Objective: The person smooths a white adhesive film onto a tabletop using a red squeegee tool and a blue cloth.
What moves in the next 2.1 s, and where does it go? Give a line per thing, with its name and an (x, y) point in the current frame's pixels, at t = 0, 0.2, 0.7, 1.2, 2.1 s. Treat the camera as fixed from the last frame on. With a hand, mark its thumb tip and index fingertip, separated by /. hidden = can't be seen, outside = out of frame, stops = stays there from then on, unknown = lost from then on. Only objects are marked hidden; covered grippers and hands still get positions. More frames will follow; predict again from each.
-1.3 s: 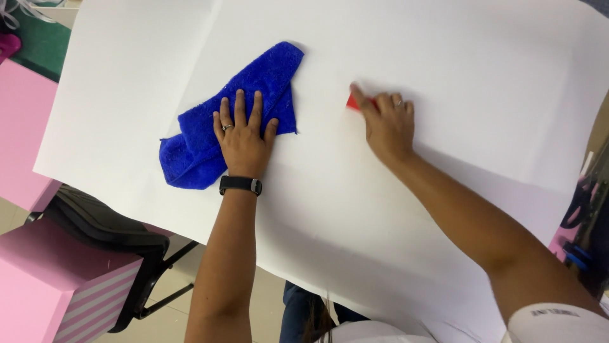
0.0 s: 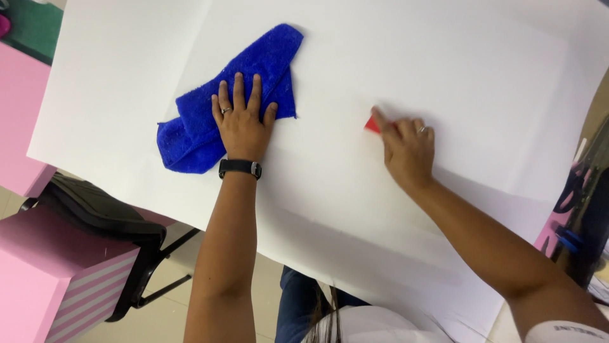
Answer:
blue cloth: (231, 98) (230, 97) (188, 83) (183, 75) (180, 73)
red squeegee: (375, 124) (355, 175) (320, 137) (348, 1) outside
left hand: (275, 105)/(257, 77) (275, 104)/(257, 76) (230, 82)/(206, 56) (213, 71)/(188, 47) (210, 63)/(186, 40)
right hand: (385, 136)/(374, 117) (373, 179)/(356, 164) (344, 128)/(327, 120) (370, 3)/outside outside

